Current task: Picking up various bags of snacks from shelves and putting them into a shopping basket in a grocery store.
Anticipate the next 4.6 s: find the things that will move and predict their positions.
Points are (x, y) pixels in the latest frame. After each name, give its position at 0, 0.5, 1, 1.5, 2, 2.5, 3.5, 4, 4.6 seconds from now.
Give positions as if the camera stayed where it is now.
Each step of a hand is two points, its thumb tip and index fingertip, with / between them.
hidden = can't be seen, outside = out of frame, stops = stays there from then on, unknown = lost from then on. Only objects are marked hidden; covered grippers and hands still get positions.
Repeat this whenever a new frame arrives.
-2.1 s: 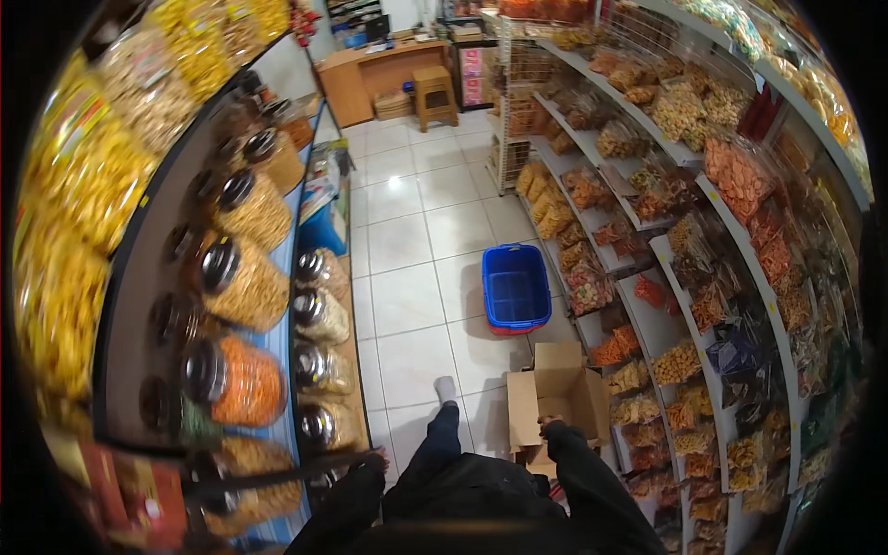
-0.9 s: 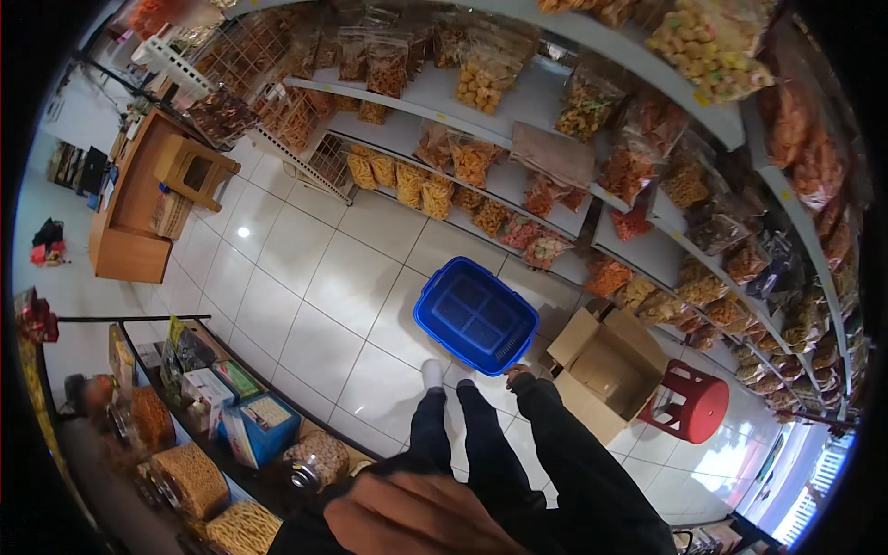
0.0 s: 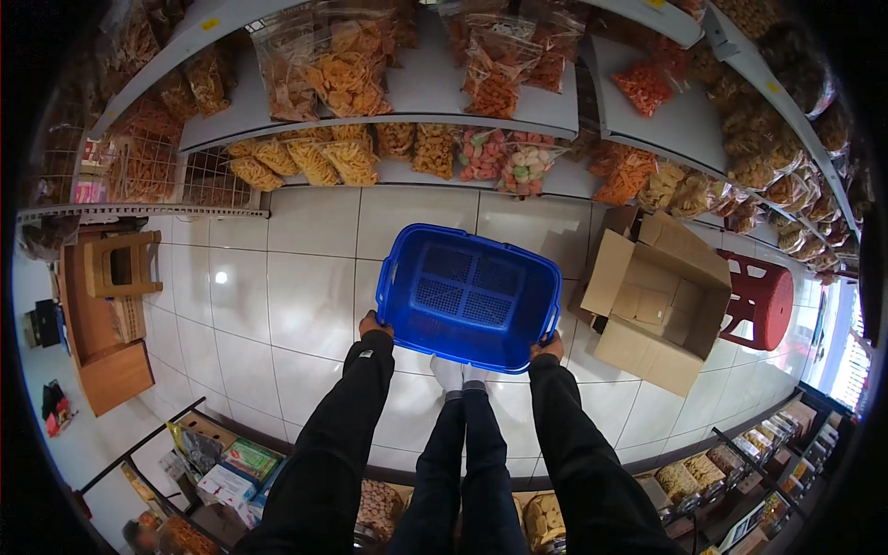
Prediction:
blue plastic shopping basket: (469, 297) (469, 298) (510, 385) (724, 530) (780, 504) (820, 420) (813, 324) (826, 333) (826, 333)
left hand: (389, 323)/(378, 317) (388, 320)/(378, 308) (354, 390)/(348, 361) (556, 521)/(573, 499) (725, 474)/(738, 456) (780, 389)/(787, 373) (753, 340)/(745, 335) (784, 347)/(785, 340) (817, 347)/(814, 344)
right hand: (532, 341)/(544, 336) (535, 337)/(537, 329) (594, 401)/(596, 387) (712, 502)/(724, 486) (738, 516)/(750, 502) (775, 449)/(786, 436) (794, 337)/(798, 323) (791, 335)/(794, 323) (816, 363)/(816, 358)

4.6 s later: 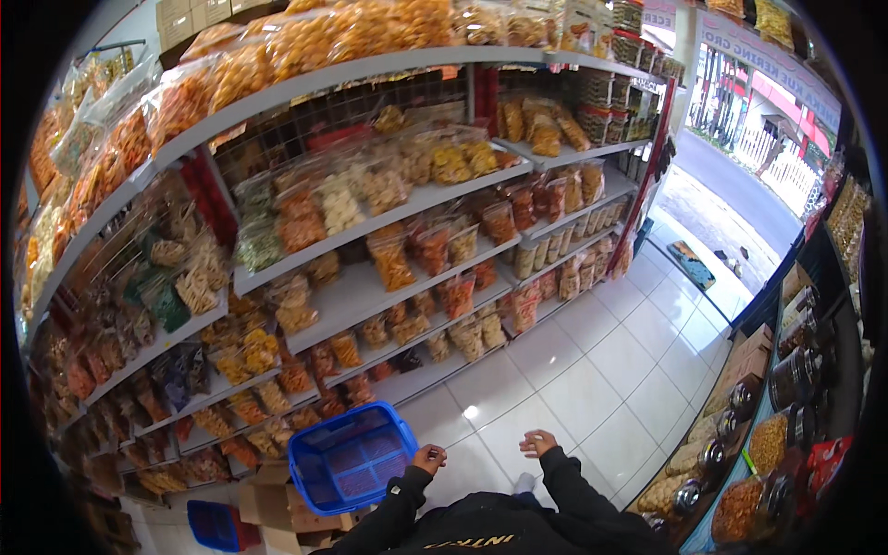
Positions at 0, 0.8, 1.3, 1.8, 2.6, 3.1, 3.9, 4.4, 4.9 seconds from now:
clear bag of round brown crackers: hidden (533, 29) (533, 29) (533, 29) (530, 25) (513, 27) (504, 52) (489, 242) (474, 424)
clear bag of round brown crackers: hidden (564, 33) (564, 33) (538, 27) (559, 3) (526, 25) (562, 16) (527, 192) (486, 375)
left hand: (444, 453)/(442, 452) (522, 297)/(518, 296) (540, 131)/(535, 128) (546, 58)/(539, 45) (543, 32)/(525, 25) (517, 34)/(501, 29) (514, 62)/(489, 48) (513, 243)/(479, 240) (494, 409)/(463, 433)
right hand: (526, 439)/(525, 434) (598, 259)/(592, 254) (578, 83)/(575, 76) (535, 36)/(544, 15) (556, 28)/(560, 18) (524, 29)/(524, 5) (568, 21)/(567, 14) (513, 199)/(505, 204) (474, 369)/(470, 373)

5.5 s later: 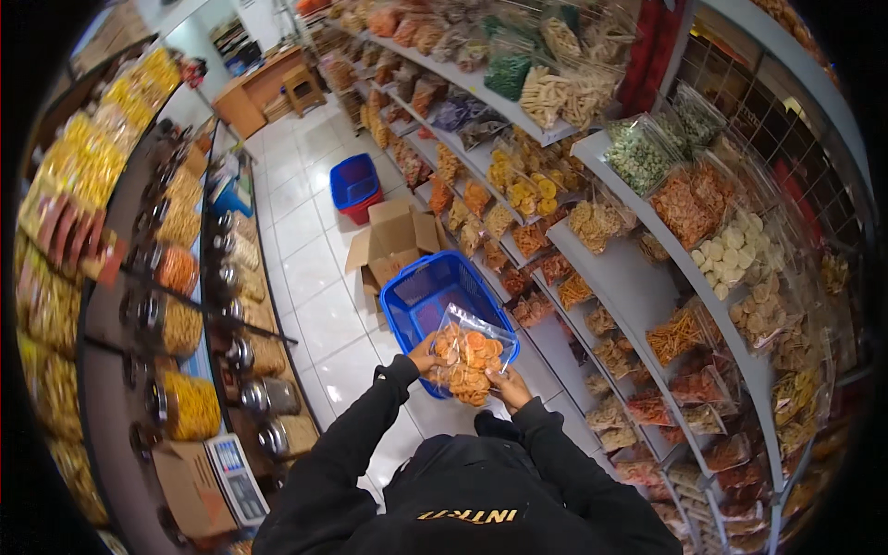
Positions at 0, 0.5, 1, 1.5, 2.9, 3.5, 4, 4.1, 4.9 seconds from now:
clear bag of round brown crackers: (443, 354) (442, 339) (440, 335) hidden hidden hidden hidden hidden hidden
clear bag of round brown crackers: (475, 359) (463, 354) (466, 338) (473, 360) stops
left hand: (449, 364)/(443, 336) (443, 344)/(451, 327) (437, 327)/(449, 332) (461, 355)/(456, 359) (618, 485)/(623, 479) unknown
right hand: (487, 371)/(489, 366) (460, 359)/(470, 361) (478, 346)/(478, 345) (478, 368)/(491, 380) (595, 525)/(602, 517) unknown

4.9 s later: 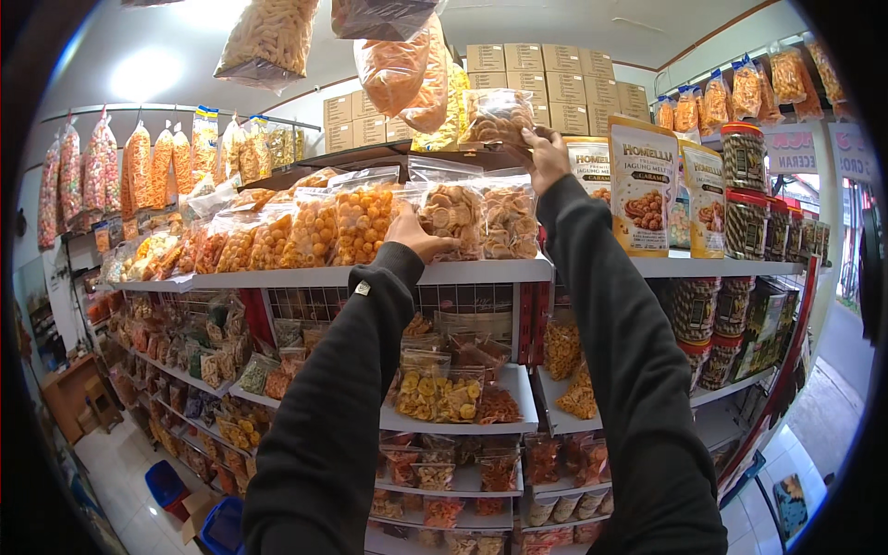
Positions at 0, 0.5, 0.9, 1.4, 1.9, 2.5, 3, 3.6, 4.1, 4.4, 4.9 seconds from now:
clear bag of round brown crackers: (450, 215) (438, 251) (400, 510) outside outside (246, 545) (256, 543) outside (292, 554) (282, 550) (271, 537)
clear bag of round brown crackers: (498, 118) (485, 213) (427, 483) outside outside outside outside outside outside outside outside
left hand: (455, 240)/(415, 207) (473, 282)/(441, 233) (412, 515)/(385, 486) outside outside (253, 553)/(248, 547) (264, 553)/(261, 544) outside (291, 554)/outside (283, 548)/outside (275, 550)/outside
right hand: (530, 130)/(534, 128) (548, 272)/(545, 250) (482, 505)/(481, 485) outside outside outside outside outside outside outside outside

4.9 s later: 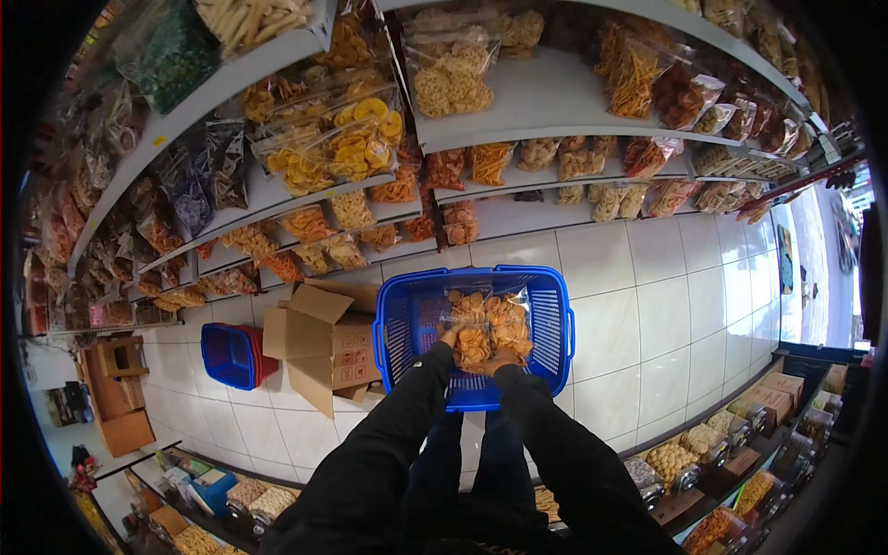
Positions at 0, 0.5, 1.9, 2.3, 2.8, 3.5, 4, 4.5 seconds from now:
left hand: (467, 318)/(479, 325) (485, 342)/(479, 341) (843, 207)/(838, 193) unknown
right hand: (488, 364)/(500, 359) (551, 395)/(548, 389) (832, 230)/(826, 219) unknown

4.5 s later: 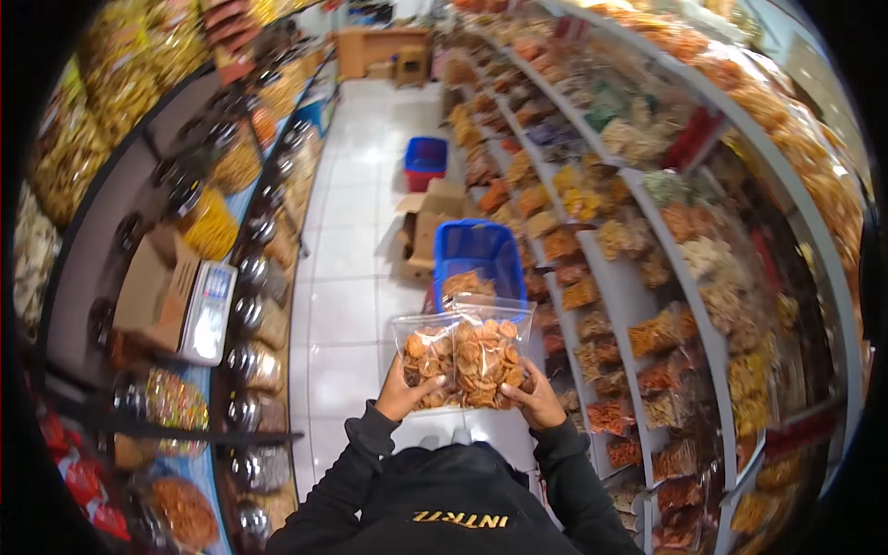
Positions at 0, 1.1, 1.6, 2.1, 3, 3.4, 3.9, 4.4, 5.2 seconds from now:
clear bag of round brown crackers: (429, 361) (442, 244) (454, 284) (460, 298) (476, 266) stops
clear bag of round brown crackers: (488, 357) (482, 264) (477, 284) (474, 294) (458, 299) (460, 305) (466, 283) stops
left hand: (443, 380)/(429, 345) (435, 249)/(435, 238) (452, 286)/(459, 285) (457, 284)/(450, 289) (463, 266)/(457, 275) (464, 270)/(455, 276) (447, 255)/(447, 264) (446, 370)/(443, 376) (634, 465)/(635, 467)
right hand: (505, 388)/(508, 361) (477, 274)/(489, 274) (467, 288)/(474, 296) (467, 282)/(473, 293) (441, 284)/(442, 293) (435, 291)/(438, 298) (440, 308)/(444, 308) (421, 400)/(427, 400) (609, 503)/(614, 497)

